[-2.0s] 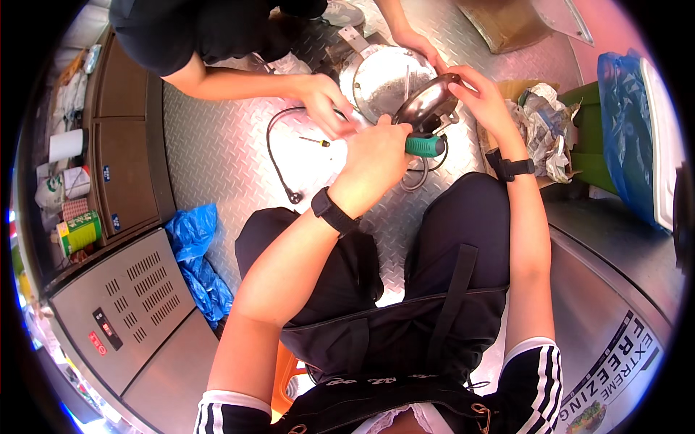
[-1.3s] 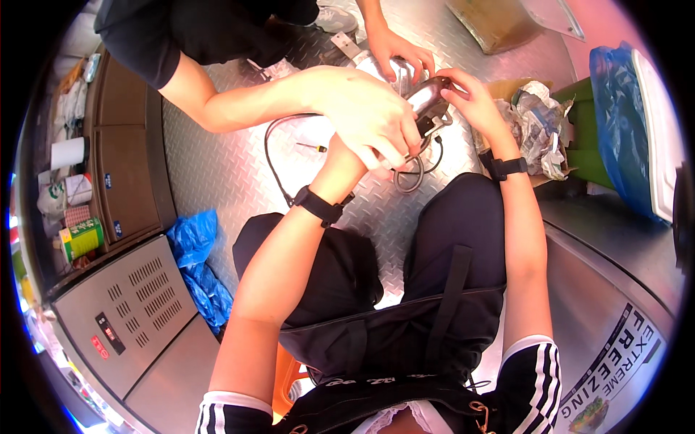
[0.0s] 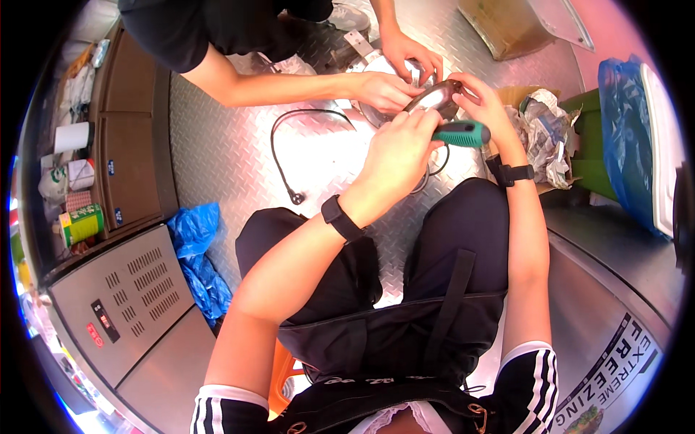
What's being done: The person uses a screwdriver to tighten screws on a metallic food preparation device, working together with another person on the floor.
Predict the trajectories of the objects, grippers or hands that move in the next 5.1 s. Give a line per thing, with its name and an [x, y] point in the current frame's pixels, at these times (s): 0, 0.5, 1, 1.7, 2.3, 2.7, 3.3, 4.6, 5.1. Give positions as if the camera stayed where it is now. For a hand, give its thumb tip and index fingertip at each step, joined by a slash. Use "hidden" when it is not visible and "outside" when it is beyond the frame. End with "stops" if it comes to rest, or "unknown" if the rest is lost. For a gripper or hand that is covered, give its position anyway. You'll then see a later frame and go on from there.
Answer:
green-handled screwdriver: [454, 133] [460, 139] [465, 142] [475, 149] [493, 139] [503, 134] [495, 132] [500, 138] [494, 157]
shiny metal dome cover: [433, 101] [429, 107] [430, 107] [435, 110] [440, 116] [445, 120] [447, 119] [445, 120] [456, 113]
left hand: [436, 137]/[430, 120] [442, 154]/[439, 135] [445, 151]/[442, 137] [450, 157]/[447, 141] [462, 146]/[462, 133] [473, 139]/[471, 132] [468, 141]/[467, 137] [471, 143]/[469, 140] [459, 156]/[456, 143]
right hand: [455, 94]/[449, 77] [455, 95]/[450, 76] [456, 95]/[450, 76] [461, 98]/[454, 77] [473, 93]/[465, 82] [481, 86]/[472, 79] [488, 89]/[474, 80] [484, 84]/[474, 80] [476, 84]/[473, 80]

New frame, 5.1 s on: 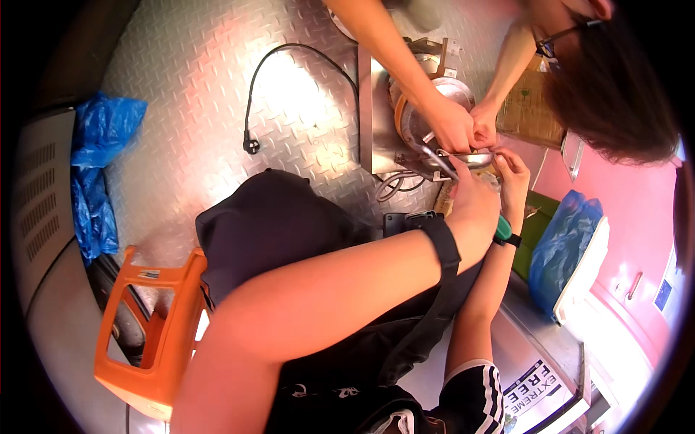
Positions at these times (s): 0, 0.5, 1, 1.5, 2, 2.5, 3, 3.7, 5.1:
green-handled screwdriver: [502, 228] [425, 165] [357, 121] [382, 116] [382, 115] [385, 114] [395, 104] [394, 102] [393, 115]
shiny metal dome cover: [465, 159] [456, 156] [453, 157] [454, 159] [456, 159] [463, 157] [488, 159] [505, 161] [510, 172]
round metal heating plate of the appliance: [437, 115] [437, 115] [437, 115] [437, 115] [437, 115] [444, 112] [451, 111] [455, 116] [454, 123]
left hand: [476, 210]/[474, 196] [360, 92]/[327, 86] [379, 124]/[373, 117] [401, 122]/[401, 128] [403, 122]/[403, 129] [408, 119]/[409, 127] [420, 111]/[419, 121] [419, 112]/[417, 123] [419, 129]/[419, 138]
right hand: [500, 154]/[498, 148] [493, 149]/[493, 143] [494, 151]/[495, 143] [497, 150]/[495, 144] [500, 149]/[498, 143] [508, 146]/[506, 141] [530, 133]/[527, 127] [548, 137]/[541, 129] [549, 150]/[542, 142]

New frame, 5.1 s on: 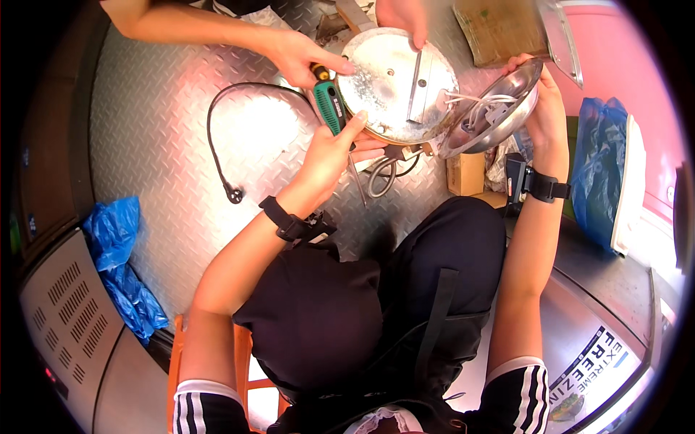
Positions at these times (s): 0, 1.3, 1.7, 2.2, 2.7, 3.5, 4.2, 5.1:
green-handled screwdriver: [330, 111] [323, 105] [319, 111] [311, 115] [318, 113] stops
shiny metal dome cover: [495, 109] [427, 75] [411, 75] [402, 74] [393, 76] [390, 76] stops
round metal heating plate of the appliance: [396, 86] [363, 94] [345, 85] [384, 92] [385, 94] [385, 93] [376, 91] [377, 91]
left hand: [362, 112]/[373, 120] [351, 105]/[362, 113] [349, 105]/[362, 113] [338, 103]/[358, 111] [351, 104]/[360, 112] stops
right hand: [527, 62]/[515, 56] [476, 31]/[461, 19] [454, 31]/[444, 15] [440, 44]/[437, 21] [412, 61]/[420, 24] [409, 61]/[411, 27] [381, 100]/[398, 22] [386, 100]/[386, 25]

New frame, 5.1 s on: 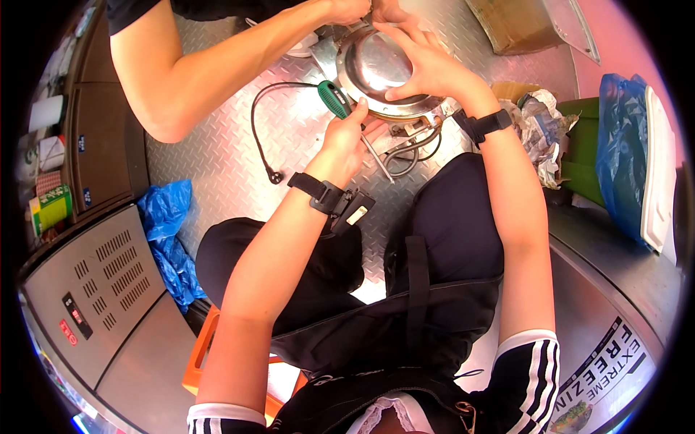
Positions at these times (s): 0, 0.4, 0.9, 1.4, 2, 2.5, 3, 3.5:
green-handled screwdriver: [337, 102] [337, 103] [330, 106] [331, 104] [316, 99] [316, 79] [321, 90] [319, 94]
shiny metal dome cover: [388, 66] [392, 63] [394, 63] [393, 63] [392, 63] [388, 65] [384, 65] [367, 67]
left hand: [363, 95]/[373, 100] [361, 94]/[374, 100] [352, 94]/[369, 98] [352, 90]/[371, 99] [341, 90]/[347, 97] [342, 78]/[342, 82] [342, 83]/[345, 93] [334, 91]/[339, 99]
right hand: [392, 88]/[380, 24] [393, 88]/[391, 17] [432, 26]/[440, 11] [425, 41]/[425, 32] [436, 37]/[434, 31] [437, 51]/[432, 32] [445, 46]/[441, 35] [489, 67]/[480, 58]

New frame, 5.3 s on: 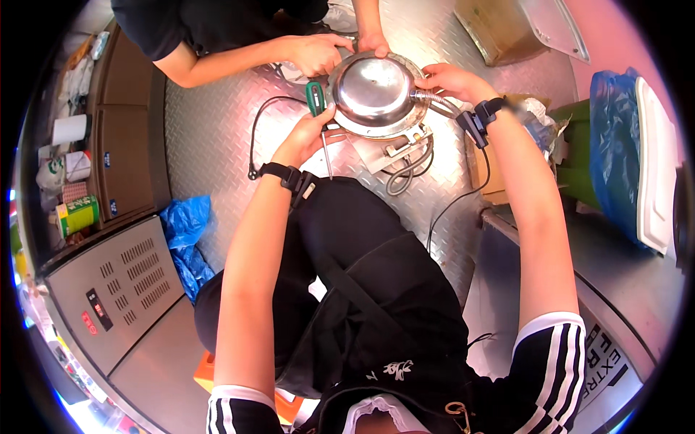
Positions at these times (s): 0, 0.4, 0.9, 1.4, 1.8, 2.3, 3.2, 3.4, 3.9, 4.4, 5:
green-handled screwdriver: [317, 102] [313, 105] [316, 102] [312, 106] [314, 105] [323, 108] [320, 113] [325, 128] [246, 176] [192, 279] [342, 283]
shiny metal dome cover: [376, 91] [374, 89] [376, 90] [373, 89] [372, 85] [383, 86] [425, 76] [431, 73] [430, 71] [425, 60] [428, 66]
left hand: [335, 100]/[343, 108] [332, 99]/[347, 108] [333, 99]/[344, 107] [324, 99]/[343, 104] [330, 104]/[346, 105] [336, 103]/[349, 106] [339, 122]/[333, 137] [342, 139]/[334, 152] [231, 186]/[228, 168] [195, 290]/[180, 275] [316, 262]/[329, 252]
right hand: [412, 78]/[419, 71] [413, 78]/[418, 71] [414, 79]/[414, 73] [415, 76]/[411, 71] [418, 72]/[415, 68] [427, 68]/[412, 57] [403, 98]/[439, 35] [430, 82]/[452, 42] [437, 76]/[452, 42] [429, 75]/[444, 42] [432, 78]/[446, 43]

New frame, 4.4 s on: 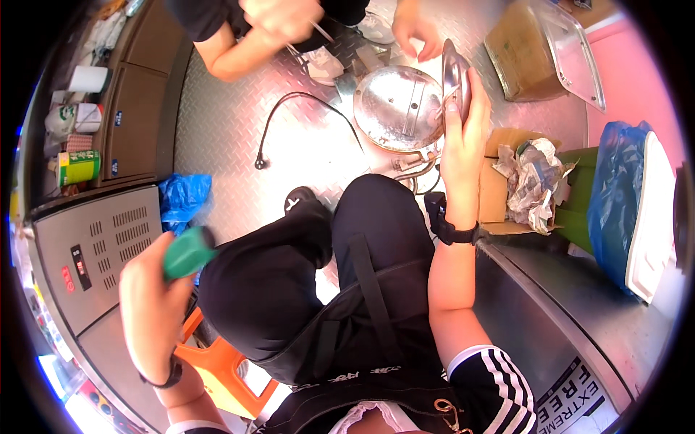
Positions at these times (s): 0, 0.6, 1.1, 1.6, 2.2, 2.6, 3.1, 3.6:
green-handled screwdriver: [187, 254] [339, 285] [320, 259] [324, 266] [326, 270] [328, 266] [202, 201] [149, 185]
left hand: [188, 266]/[175, 248] [317, 260]/[332, 252] [301, 242]/[317, 231] [303, 245]/[319, 238] [301, 252]/[319, 241] [301, 252]/[312, 243] [204, 213]/[197, 193] [166, 192]/[153, 187]

